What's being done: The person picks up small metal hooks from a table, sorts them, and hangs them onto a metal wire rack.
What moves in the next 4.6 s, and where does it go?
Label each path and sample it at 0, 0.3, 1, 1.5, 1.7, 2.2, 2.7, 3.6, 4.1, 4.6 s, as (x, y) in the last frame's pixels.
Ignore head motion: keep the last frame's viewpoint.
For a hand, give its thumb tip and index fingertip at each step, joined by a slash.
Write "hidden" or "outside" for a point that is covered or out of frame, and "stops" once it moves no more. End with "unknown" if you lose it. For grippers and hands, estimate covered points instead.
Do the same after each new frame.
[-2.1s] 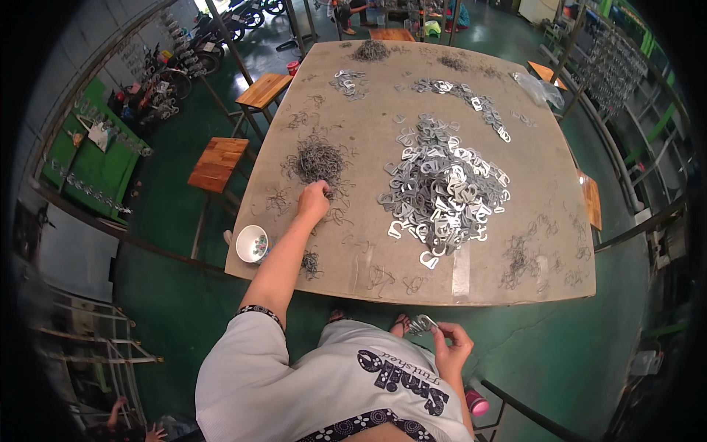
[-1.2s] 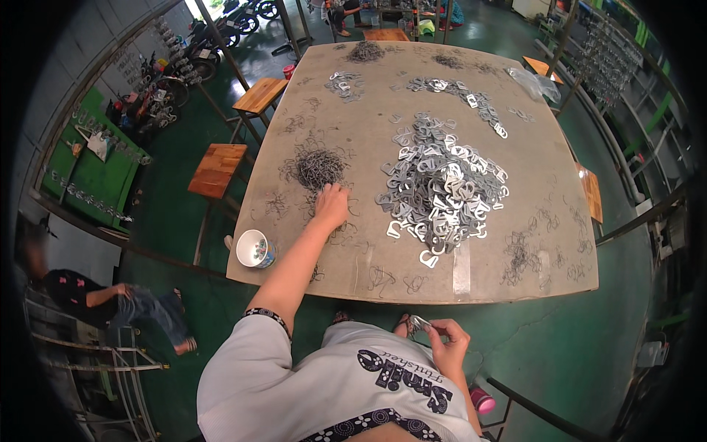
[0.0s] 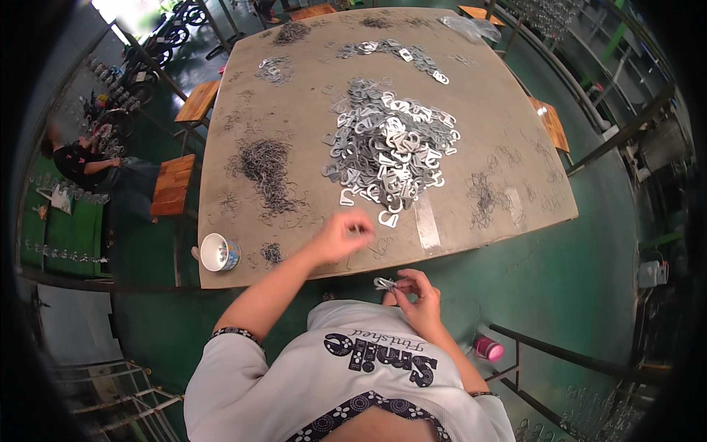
chain of linked metal hooks: (386, 284) (394, 286) (389, 301) (388, 282) (390, 276) (381, 278) (387, 279) (384, 283) (386, 278) (385, 289)
flat silver metal hook: (388, 219) (388, 219) (388, 217) (386, 263) (386, 268) hidden hidden hidden hidden hidden
left hand: (370, 240)/(369, 236) (388, 289)/(387, 283) (388, 305)/(391, 300) (384, 291)/(384, 285) (385, 289)/(385, 284) (381, 290)/(377, 287) (378, 291)/(379, 285) (376, 281)/(374, 276) (383, 283)/(383, 280) (389, 296)/(392, 291)
right hand: (394, 290)/(400, 274) (393, 291)/(403, 273) (394, 226)/(393, 215) (399, 256)/(395, 258) (403, 266)/(398, 264) (389, 283)/(385, 271) (395, 287)/(396, 282) (391, 286)/(392, 281) (387, 286)/(389, 279) (412, 204)/(417, 201)

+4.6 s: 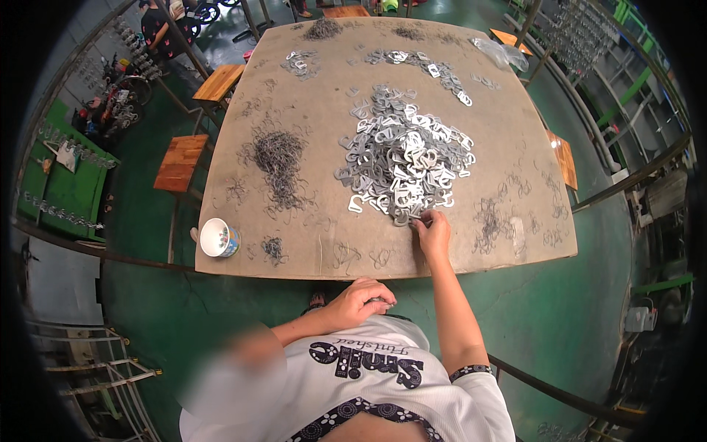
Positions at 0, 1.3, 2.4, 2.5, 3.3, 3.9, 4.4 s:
chain of linked metal hooks: (381, 301) (406, 277) (400, 285) (400, 285) (389, 295) stops
flat silver metal hook: hidden (422, 230) (422, 230) (422, 230) (422, 230) (422, 230) (426, 260)
left hand: (384, 308)/(388, 303) (396, 292)/(397, 288) (363, 254)/(366, 247) (349, 237)/(351, 230) (338, 223)/(337, 223) (385, 285)/(382, 281) (387, 292)/(390, 289)
right hand: (417, 220)/(423, 218) (412, 280)/(415, 280) (414, 287)/(416, 292) (414, 288)/(416, 293) (400, 298)/(402, 296) (395, 295)/(398, 290) (420, 264)/(424, 257)

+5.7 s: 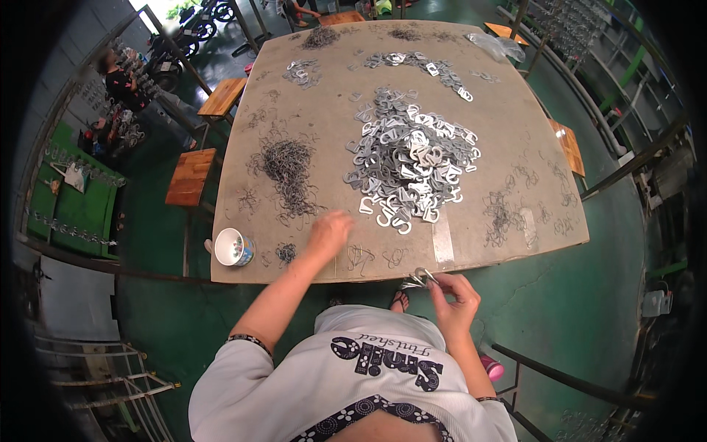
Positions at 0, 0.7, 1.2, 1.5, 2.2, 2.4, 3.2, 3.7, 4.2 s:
chain of linked metal hooks: (419, 278) (444, 287) (454, 299) (453, 308) (491, 319) (502, 345) outside hidden hidden
left hand: (352, 228)/(354, 225) (414, 251)/(413, 248) (459, 298)/(460, 294) (469, 298)/(470, 297) (508, 314)/(518, 307) (489, 294)/(497, 283) (426, 266)/(436, 260) stops
right hand: (432, 283)/(436, 278) (454, 291)/(458, 283) (457, 305)/(471, 293) (466, 306)/(482, 298) (505, 323)/(515, 323) (533, 356)/(542, 359) unknown

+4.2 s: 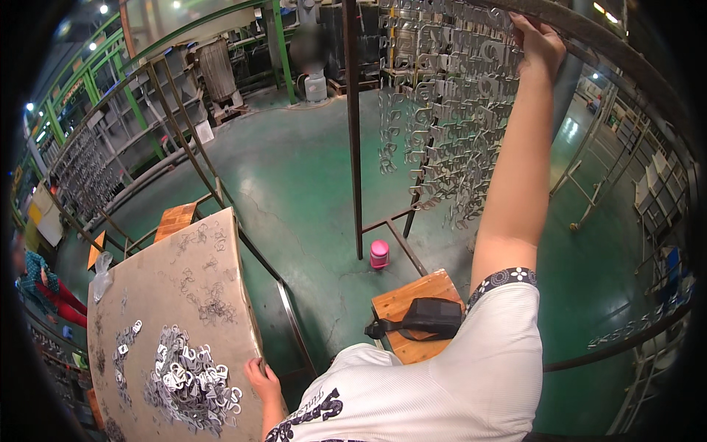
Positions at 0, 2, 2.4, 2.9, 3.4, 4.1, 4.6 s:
chain of linked metal hooks: (486, 127) hidden hidden hidden hidden hidden (478, 160)
flat silver metal hook: hidden hidden hidden (230, 365) (237, 361) (252, 344) (296, 296)
left hand: (267, 369)/(261, 362) (230, 425)/(228, 423) outside outside (251, 441)/(248, 441) (243, 347)/(244, 345) (290, 291)/(287, 290)

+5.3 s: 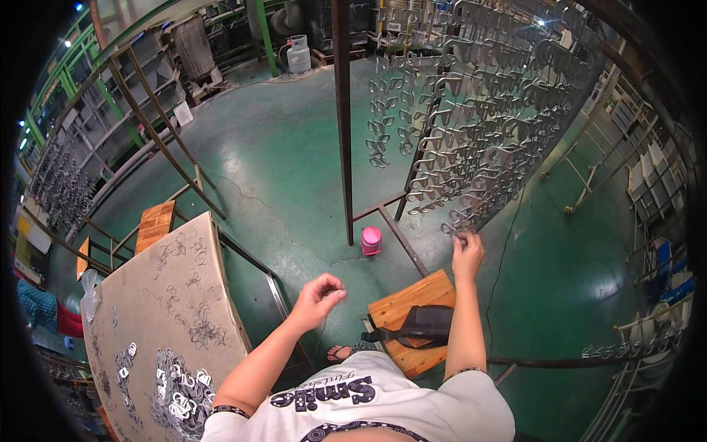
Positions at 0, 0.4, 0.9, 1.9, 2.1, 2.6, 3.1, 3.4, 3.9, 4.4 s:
flat silver metal hook: (335, 292) (392, 293) (401, 287) hidden hidden hidden hidden hidden hidden hidden
left hand: (343, 293)/(341, 290) (395, 293)/(392, 289) (397, 286)/(396, 280) (319, 344)/(317, 338) (320, 358)/(317, 353) (274, 400)/(270, 397) outside outside outside outside
right hand: (453, 239)/(460, 234) (419, 271)/(423, 269) (410, 278)/(415, 275) (529, 387)/(559, 330) (497, 408)/(468, 409) outside outside outside outside (215, 440)/(195, 440)

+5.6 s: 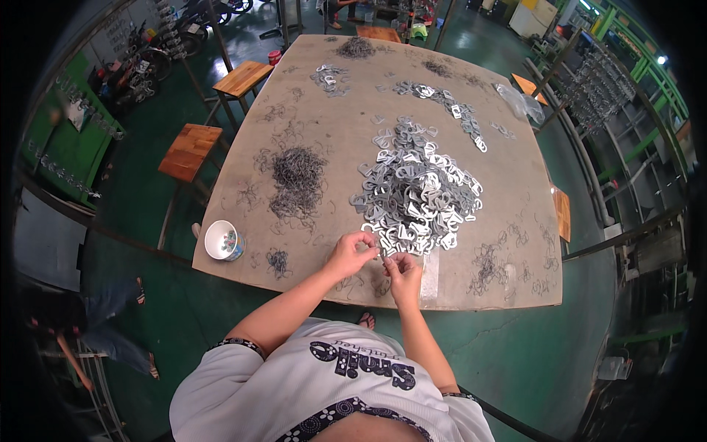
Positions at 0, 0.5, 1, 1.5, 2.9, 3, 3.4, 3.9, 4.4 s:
small bunch of metal hooks and wire links: (382, 254) (372, 248) (378, 251) (399, 248) (399, 255) (396, 252) (387, 251) (382, 256) (379, 250)
left hand: (376, 252)/(371, 251) (368, 248)/(364, 246) (373, 256)/(368, 255) (387, 257)/(384, 254) (321, 243)/(319, 240) (321, 242)/(318, 240) (366, 244)/(363, 238) (377, 250)/(377, 246) (377, 251)/(377, 247)
right hand: (385, 258)/(387, 260) (408, 236)/(407, 225) (415, 237)/(417, 238) (401, 243)/(404, 243) (394, 255)/(399, 256) (393, 255)/(397, 257) (389, 256)/(394, 257) (380, 262)/(384, 259) (417, 228)/(428, 224)

